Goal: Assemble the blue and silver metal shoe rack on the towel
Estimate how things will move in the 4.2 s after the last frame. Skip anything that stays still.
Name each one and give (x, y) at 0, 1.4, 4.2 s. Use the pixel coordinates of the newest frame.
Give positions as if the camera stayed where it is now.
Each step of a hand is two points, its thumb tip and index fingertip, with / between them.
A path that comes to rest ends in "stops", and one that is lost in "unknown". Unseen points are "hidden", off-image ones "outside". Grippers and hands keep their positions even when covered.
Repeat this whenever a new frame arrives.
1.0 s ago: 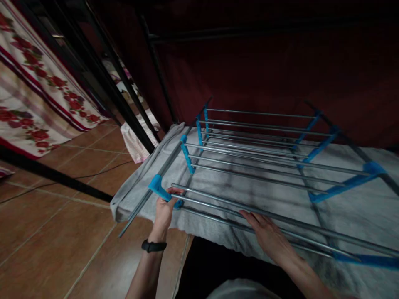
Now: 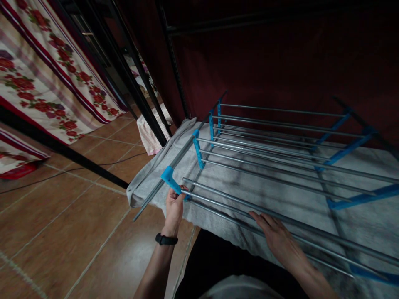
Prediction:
blue and silver metal shoe rack: (267, 168) (267, 168) (261, 154)
left hand: (186, 192)/(183, 189) (188, 196)/(187, 192) (377, 270)/(375, 256)
right hand: (273, 232)/(249, 214) (265, 229)/(247, 216) (252, 239)/(246, 225)

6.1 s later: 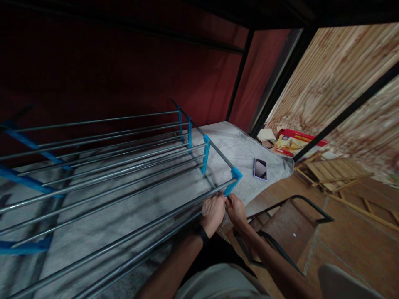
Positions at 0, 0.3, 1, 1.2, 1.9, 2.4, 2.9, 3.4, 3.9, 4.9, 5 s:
blue and silver metal shoe rack: (128, 174) (127, 176) (130, 176) (130, 176) (130, 177) (130, 178) (129, 179) (129, 179) (130, 180) (146, 183) (147, 183)
left hand: (223, 198)/(223, 198) (225, 198)/(222, 195) (208, 220)/(214, 211) (205, 217)/(211, 208) stops
right hand: (227, 200)/(224, 202) (226, 202)/(223, 202) (225, 208)/(222, 204) (226, 208)/(221, 202) (226, 206)/(220, 203) (225, 207)/(219, 204) (224, 206)/(219, 204) (223, 208)/(219, 205) (222, 210)/(218, 207) unknown

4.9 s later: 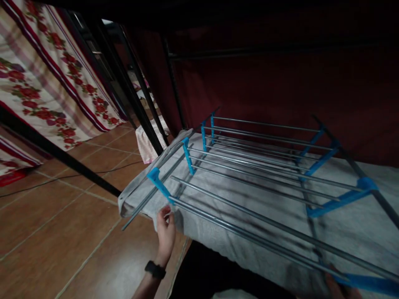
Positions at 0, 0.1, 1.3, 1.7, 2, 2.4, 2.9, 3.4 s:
left hand: (172, 212)/(171, 208) (172, 209)/(169, 202) (178, 210)/(179, 203) (176, 211)/(176, 202) (168, 196)/(164, 182) (155, 178)/(163, 171) (153, 175)/(169, 177) (156, 174)/(166, 176)

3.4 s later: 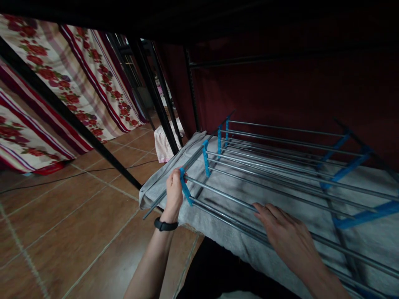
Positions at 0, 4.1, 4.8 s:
blue and silver metal shoe rack: (270, 182) (271, 177) (264, 173)
left hand: (178, 169)/(186, 172) (190, 161)/(188, 160) unknown
right hand: (262, 216)/(255, 207) outside/(397, 205) (278, 173)/(271, 166)

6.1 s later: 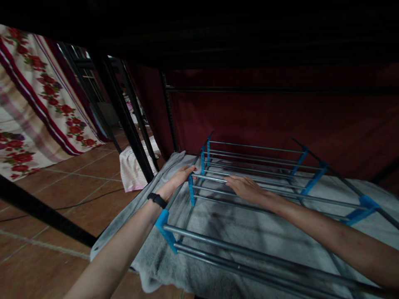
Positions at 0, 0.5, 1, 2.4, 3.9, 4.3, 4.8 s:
right hand: (227, 185)/(224, 184) (228, 184)/(224, 183) (226, 183)/(226, 189) (366, 199)/(355, 198) (358, 201)/(348, 208) stops

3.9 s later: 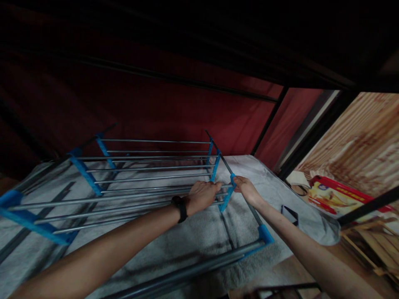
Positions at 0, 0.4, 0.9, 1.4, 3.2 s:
blue and silver metal shoe rack: (156, 201) (155, 200) (157, 200) (157, 199) (165, 201)

